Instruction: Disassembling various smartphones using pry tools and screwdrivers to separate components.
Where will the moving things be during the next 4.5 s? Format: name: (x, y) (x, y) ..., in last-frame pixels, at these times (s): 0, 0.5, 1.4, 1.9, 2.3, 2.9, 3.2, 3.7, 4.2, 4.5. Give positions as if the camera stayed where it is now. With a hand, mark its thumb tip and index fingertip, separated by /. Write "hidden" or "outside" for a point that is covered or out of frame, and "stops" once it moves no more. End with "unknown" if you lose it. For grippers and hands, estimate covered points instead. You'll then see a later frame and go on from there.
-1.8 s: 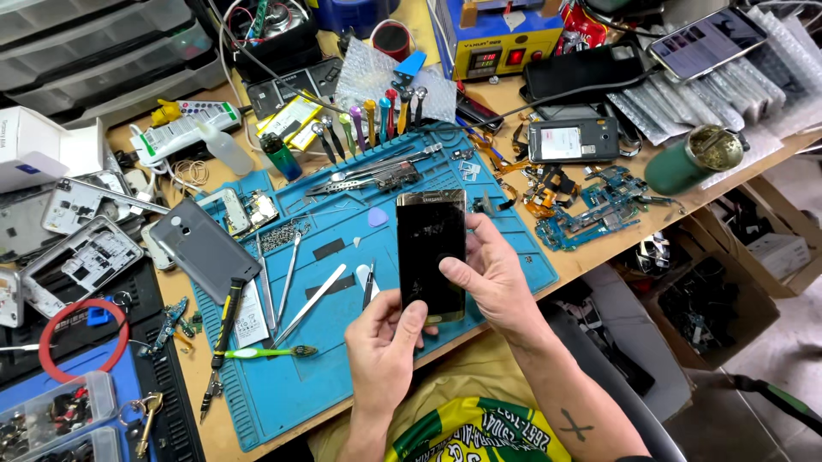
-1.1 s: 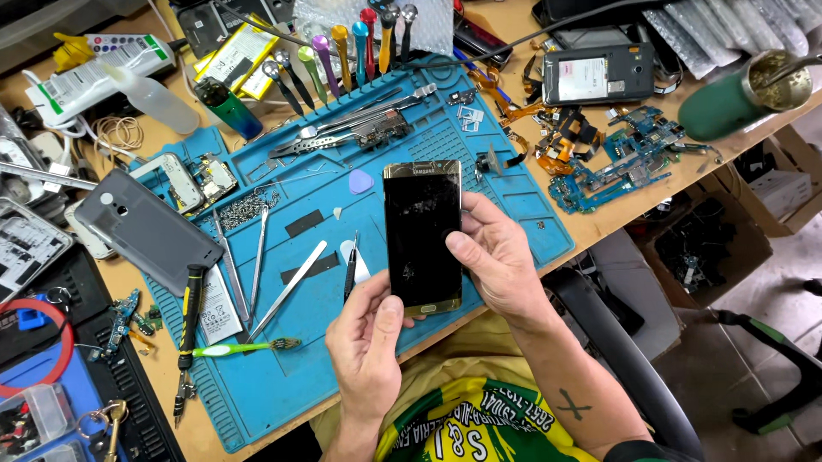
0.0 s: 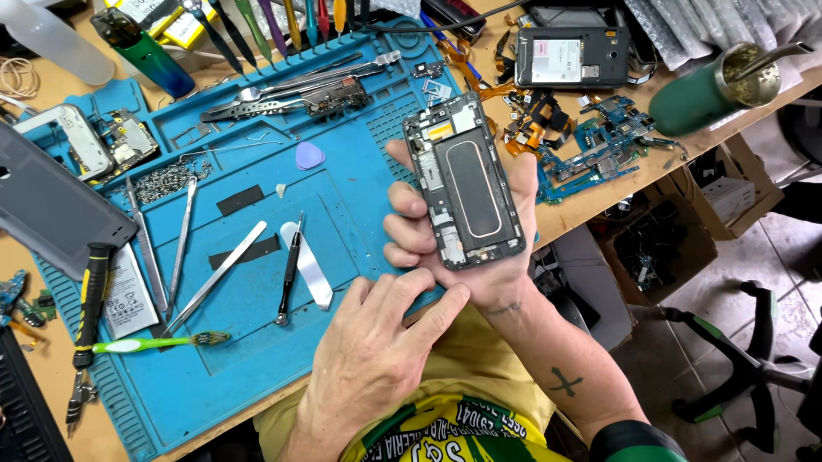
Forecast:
gold Samsung phone screen and frame assembly: (464, 182) (441, 183) (438, 187) (435, 190) (434, 190) (432, 200) (435, 190) (438, 180) stops
small black precision screwdriver: (290, 272) (290, 272) (290, 272) (290, 272) (290, 272) (290, 272) (301, 240) (356, 298) hidden hidden
left hand: (423, 310)/(465, 289) (437, 303)/(448, 288) (446, 311)/(439, 294) (442, 311)/(434, 298) (435, 312)/(431, 302) (411, 286)/(414, 286) (324, 268)/(314, 262) (354, 305)/(345, 278) (400, 298)/(414, 262) (402, 298)/(416, 265)
right hand: (534, 157)/(396, 146) (491, 159)/(387, 144) (493, 161)/(387, 147) (489, 163)/(385, 151) (489, 166)/(385, 152) (485, 196)/(385, 197) (492, 182)/(389, 174) (487, 176)/(392, 167) (485, 165)/(395, 160) (486, 166)/(394, 163)

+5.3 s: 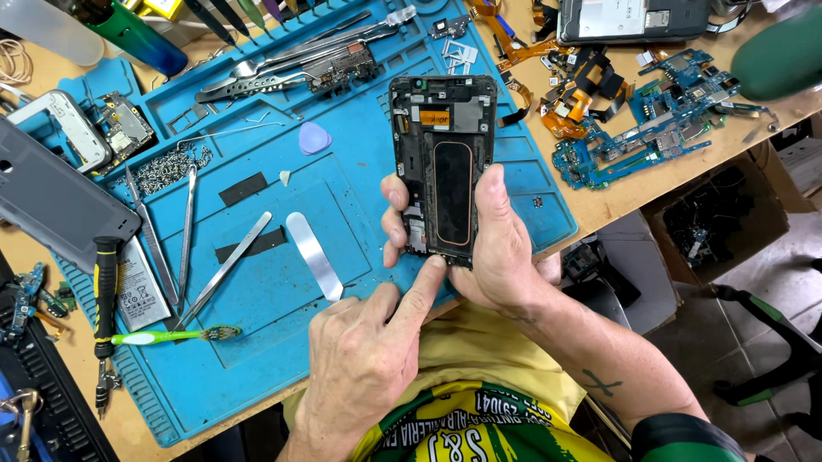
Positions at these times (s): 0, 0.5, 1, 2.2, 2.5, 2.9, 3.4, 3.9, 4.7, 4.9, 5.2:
gold Samsung phone screen and frame assembly: (442, 171) (431, 178) (461, 187) (475, 186) (475, 187) (475, 187) (476, 188) (478, 183) (458, 175) (388, 170) (394, 182)
left hand: (403, 299)/(437, 258) (393, 298)/(433, 258) (416, 290)/(442, 264) (414, 297)/(448, 256) (413, 291)/(447, 255) (407, 290)/(447, 255) (411, 290)/(448, 255) (402, 307)/(425, 287) (420, 306)/(374, 243) (349, 267)/(358, 257) (334, 271)/(330, 240)
right hand: (503, 169)/(399, 171) (486, 194)/(392, 184) (444, 206)/(400, 176) (454, 188)/(412, 184) (454, 190)/(413, 186) (456, 193)/(412, 185) (456, 193)/(412, 186) (457, 184)/(412, 175) (422, 218)/(446, 126) (399, 259)/(420, 125) (389, 221)/(420, 149)

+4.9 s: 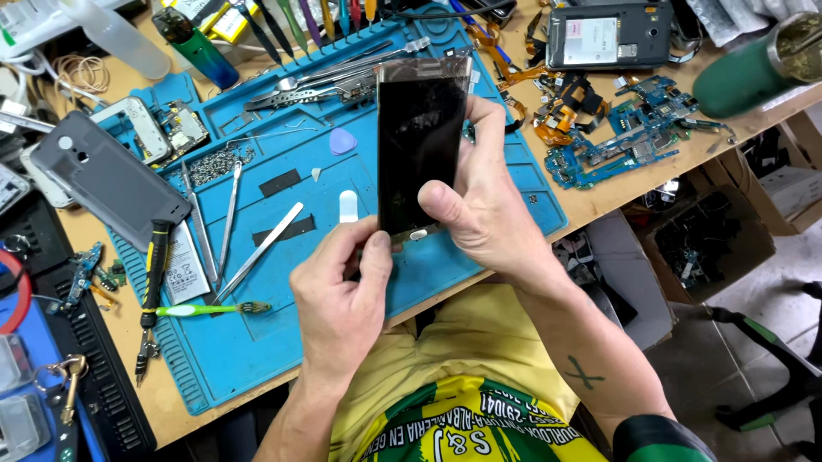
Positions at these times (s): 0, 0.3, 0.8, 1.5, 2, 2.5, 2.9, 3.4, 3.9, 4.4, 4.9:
gold Samsung phone screen and frame assembly: (421, 151) (420, 170) (425, 175) (403, 181) (357, 173) (348, 176) (372, 184) (389, 194) (391, 219) stops
left hand: (383, 236)/(390, 231) (370, 241)/(366, 216) (407, 243)/(409, 248) (432, 266)/(406, 243) (366, 252)/(352, 242) (356, 257)/(337, 242) (349, 263)/(336, 249) (336, 262)/(331, 251) (342, 269)/(345, 259) (347, 264)/(349, 256) (344, 266)/(352, 256)
right hand: (439, 202)/(446, 120) (417, 200)/(442, 144) (421, 206)/(450, 153) (440, 199)/(430, 164) (406, 231)/(390, 186) (383, 258)/(368, 224) (383, 258)/(376, 230) (396, 253)/(407, 191) (390, 227)/(405, 163) (384, 231)/(411, 167) (392, 227)/(405, 161)

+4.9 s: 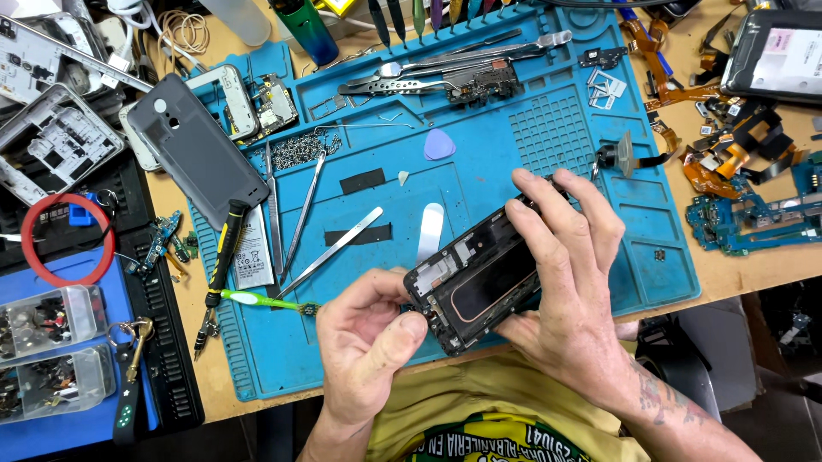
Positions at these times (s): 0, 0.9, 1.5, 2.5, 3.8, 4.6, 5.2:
gold Samsung phone screen and frame assembly: (485, 273) (478, 296) (483, 312) (546, 300) (666, 257) (642, 251) (636, 253)
left hand: (419, 321)/(426, 302) (439, 345)/(448, 328) (437, 345)/(422, 353) (401, 348)/(401, 363) (546, 169)/(552, 176) (499, 327)/(488, 334) (484, 344)/(474, 345)
right hand: (478, 276)/(514, 208) (474, 292)/(462, 241) (468, 284)/(467, 241) (525, 253)/(519, 224) (691, 251)/(569, 241) (732, 220)/(597, 224) (724, 244)/(553, 226)

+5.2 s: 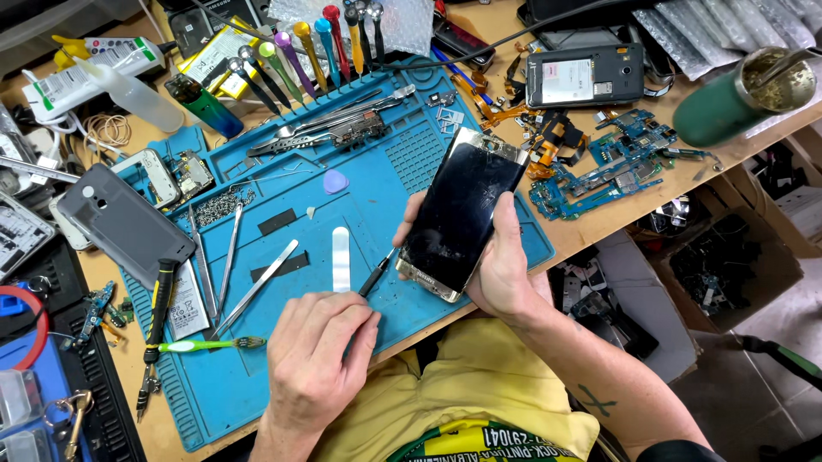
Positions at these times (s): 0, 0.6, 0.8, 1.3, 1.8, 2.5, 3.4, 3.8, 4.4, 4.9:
gold Samsung phone screen and frame assembly: (462, 214) (457, 214) (449, 227) (391, 225) (419, 215) (424, 216) (420, 219) (424, 222) (419, 230) (419, 240)
small black precision screwdriver: (372, 280) (373, 277) (373, 278) (372, 279) (372, 281) (336, 310) (395, 306) (405, 302) (409, 297) (406, 293)
left hand: (377, 312)/(369, 315) (382, 310)/(365, 307) (380, 309)/(363, 305) (382, 322)/(362, 304) (361, 297)/(351, 298) (318, 308)/(316, 308) (385, 321)/(388, 321) (397, 319)/(392, 303) (387, 317)/(393, 299) (395, 315)/(394, 299)
right hand: (505, 192)/(409, 211) (497, 261)/(423, 229) (464, 257)/(459, 163) (396, 299)/(435, 164) (410, 225)/(420, 178) (415, 224)/(440, 178) (406, 232)/(428, 212) (411, 235)/(431, 212) (396, 243)/(387, 233) (404, 246)/(424, 221)

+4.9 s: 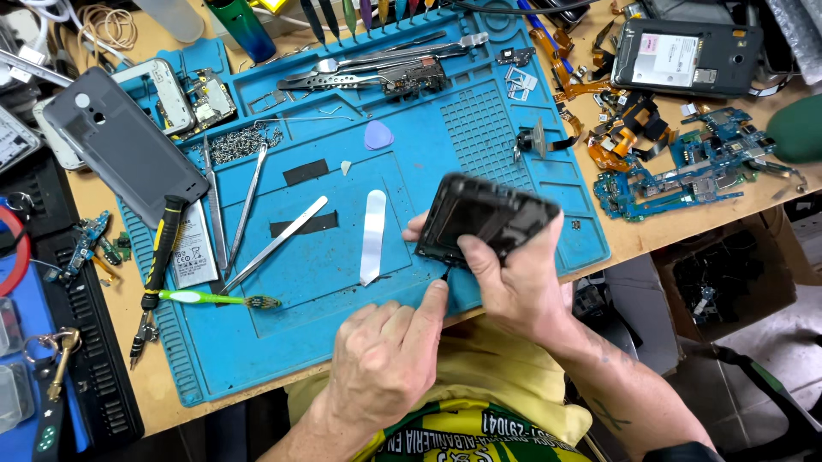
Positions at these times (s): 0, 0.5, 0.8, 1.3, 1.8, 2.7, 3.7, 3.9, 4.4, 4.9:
gold Samsung phone screen and frame assembly: (485, 225) (453, 366) (470, 359) (504, 319) (503, 304) (584, 168) (573, 178) (561, 191) (572, 251) (573, 255)
small black precision screwdriver: (444, 276) (426, 276) (415, 275) (396, 275) (415, 271) (368, 297) (353, 300) stops
left hand: (438, 302)/(439, 285) (414, 342)/(417, 299) (399, 312)/(399, 277) (391, 292)/(395, 266) (405, 296)/(404, 282) (340, 314)/(341, 313) (417, 183)/(408, 180) (436, 136)/(435, 136) (566, 106)/(562, 113) (606, 49)/(614, 73)
right hand: (469, 230)/(491, 203) (426, 356)/(434, 320) (447, 320)/(441, 321) (470, 274)/(457, 263) (457, 262)/(467, 255) (567, 168)/(584, 130) (560, 170)/(593, 138) (548, 193)/(574, 153) (529, 239)/(531, 233) (533, 246)/(533, 228)

